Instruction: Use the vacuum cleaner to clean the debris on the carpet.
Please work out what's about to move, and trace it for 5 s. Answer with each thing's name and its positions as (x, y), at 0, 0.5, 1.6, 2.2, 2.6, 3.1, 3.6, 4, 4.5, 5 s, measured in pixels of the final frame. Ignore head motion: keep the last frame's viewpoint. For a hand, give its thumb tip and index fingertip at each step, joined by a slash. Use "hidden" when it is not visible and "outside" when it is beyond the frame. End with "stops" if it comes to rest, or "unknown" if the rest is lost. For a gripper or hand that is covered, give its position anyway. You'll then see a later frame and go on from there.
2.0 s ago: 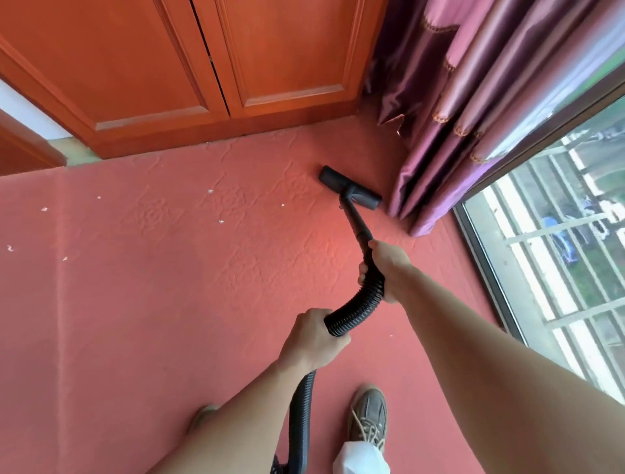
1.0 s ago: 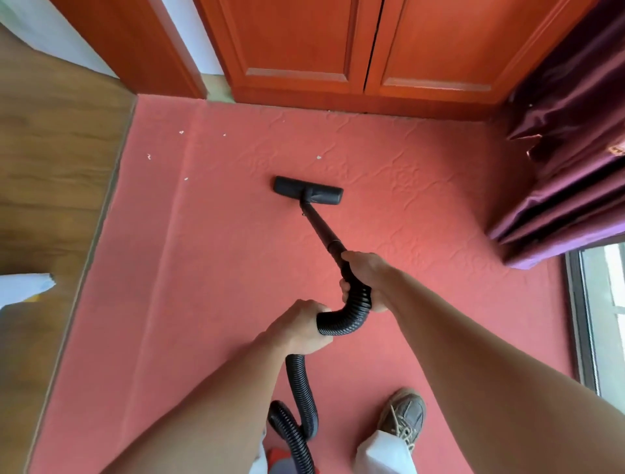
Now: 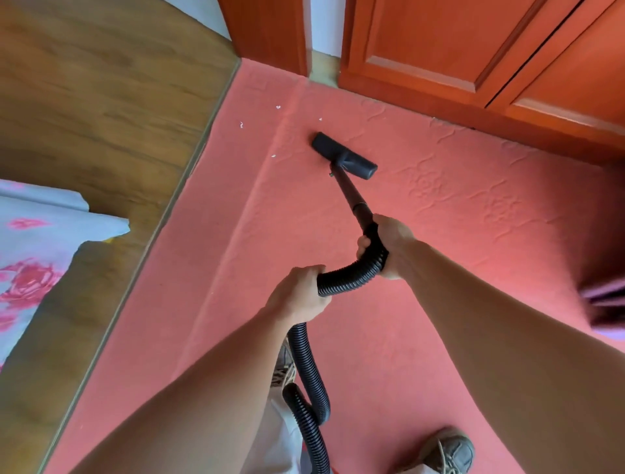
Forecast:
black vacuum wand with floor nozzle and hose: (359, 209) (271, 220) (236, 152) (297, 167) (319, 187) (381, 179) (500, 218) (429, 166) (545, 236) outside
left hand: (325, 290)/(319, 292) (269, 302)/(258, 302) (262, 252)/(242, 248) (288, 275)/(273, 268) (315, 297)/(301, 287) (372, 288)/(363, 279) (466, 333)/(452, 320) (425, 279)/(424, 271) (474, 336)/(475, 327) outside/(531, 471)
right hand: (370, 220)/(363, 230) (283, 229)/(277, 242) (255, 168)/(249, 174) (308, 184)/(302, 199) (329, 204)/(323, 221) (392, 193)/(384, 207) (493, 230)/(482, 248) (439, 178)/(438, 193) (534, 253)/(513, 271) (614, 418)/(588, 431)

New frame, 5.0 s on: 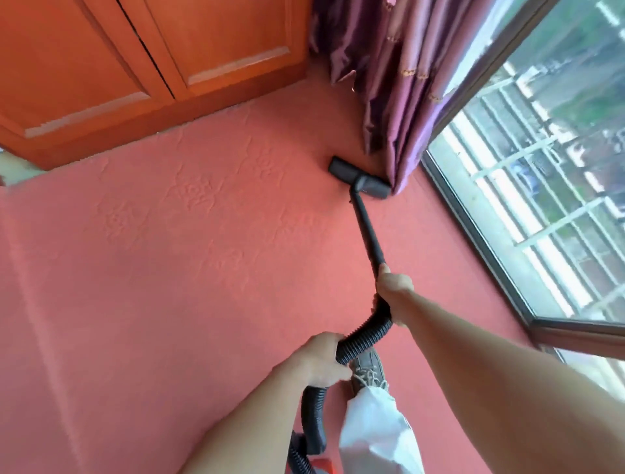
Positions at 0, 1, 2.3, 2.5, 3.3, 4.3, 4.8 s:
black vacuum wand with floor nozzle and hose: (373, 249) outside outside outside outside outside outside
red and gray vacuum canister: (317, 466) (317, 466) outside outside outside outside outside
left hand: (346, 373)/(343, 363) outside outside outside outside outside outside
right hand: (383, 265)/(378, 287) outside outside outside outside outside outside

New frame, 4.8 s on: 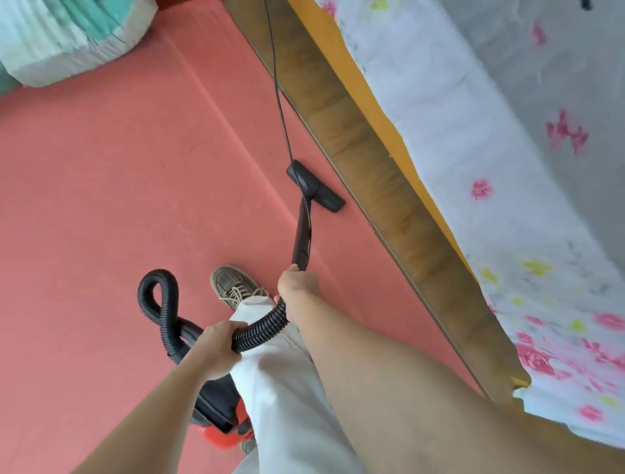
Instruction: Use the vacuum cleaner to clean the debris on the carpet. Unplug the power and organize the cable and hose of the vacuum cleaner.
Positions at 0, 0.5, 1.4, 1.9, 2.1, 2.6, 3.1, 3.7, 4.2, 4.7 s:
black vacuum wand with floor nozzle and hose: (302, 249) (222, 230) outside outside outside (61, 460) outside outside stops
red and gray vacuum canister: (215, 401) (231, 399) (213, 385) stops
left hand: (229, 351)/(246, 344) (211, 343)/(225, 334) (23, 447)/(37, 447) outside outside outside outside outside (251, 443)/(263, 403) (245, 415)/(246, 386)
right hand: (297, 266)/(292, 283) (221, 244)/(226, 261) outside outside (37, 464)/(29, 453) (56, 430)/(48, 423) (28, 467)/(17, 464) outside (242, 468)/outside (242, 426)/(220, 442)

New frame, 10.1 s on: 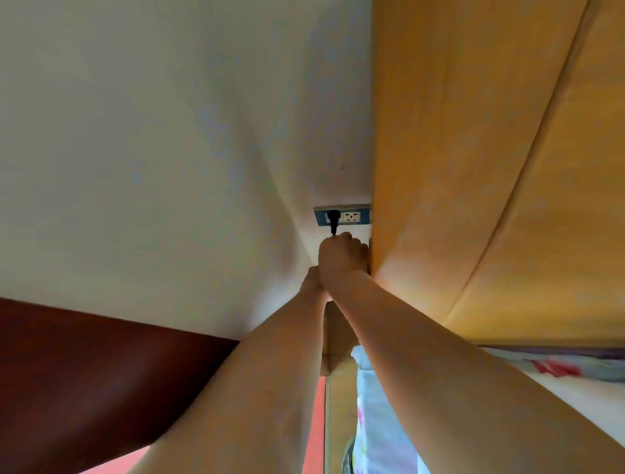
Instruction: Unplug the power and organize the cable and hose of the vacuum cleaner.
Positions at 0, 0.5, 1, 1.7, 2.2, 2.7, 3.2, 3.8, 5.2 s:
black power cord with plug: hidden hidden (340, 301) outside outside outside hidden outside hidden

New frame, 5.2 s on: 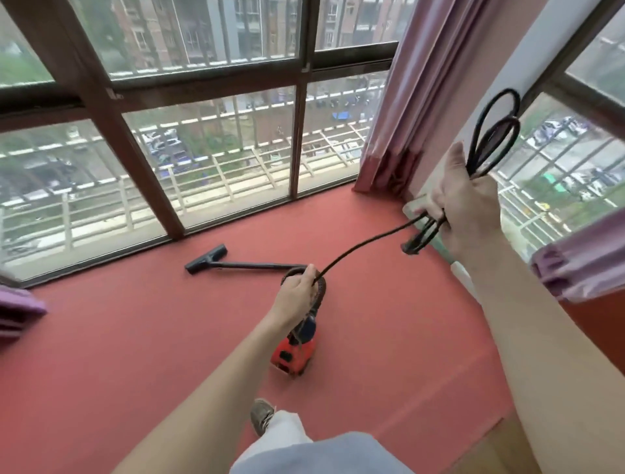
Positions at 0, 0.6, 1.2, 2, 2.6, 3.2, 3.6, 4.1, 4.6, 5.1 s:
black power cord with plug: (474, 171) (344, 331) (267, 309) (320, 311) (253, 325) (294, 318) (294, 317) (277, 318) (299, 329) (304, 327)
left hand: (313, 266)/(306, 292) (310, 302)/(292, 319) (277, 271)/(251, 279) (259, 301)/(250, 310) (256, 294)/(245, 304) (277, 320)/(290, 338) (272, 307)/(289, 315) (274, 334)/(281, 330) (289, 343)/(286, 351) (278, 327)/(277, 326)
right hand: (448, 142)/(441, 199) (330, 332)/(341, 342) (237, 318)/(257, 313) (318, 296)/(309, 313) (243, 330)/(249, 339) (288, 311)/(282, 319) (295, 315)/(290, 316) (264, 316)/(267, 324) (295, 314)/(293, 329) (297, 318)/(300, 330)

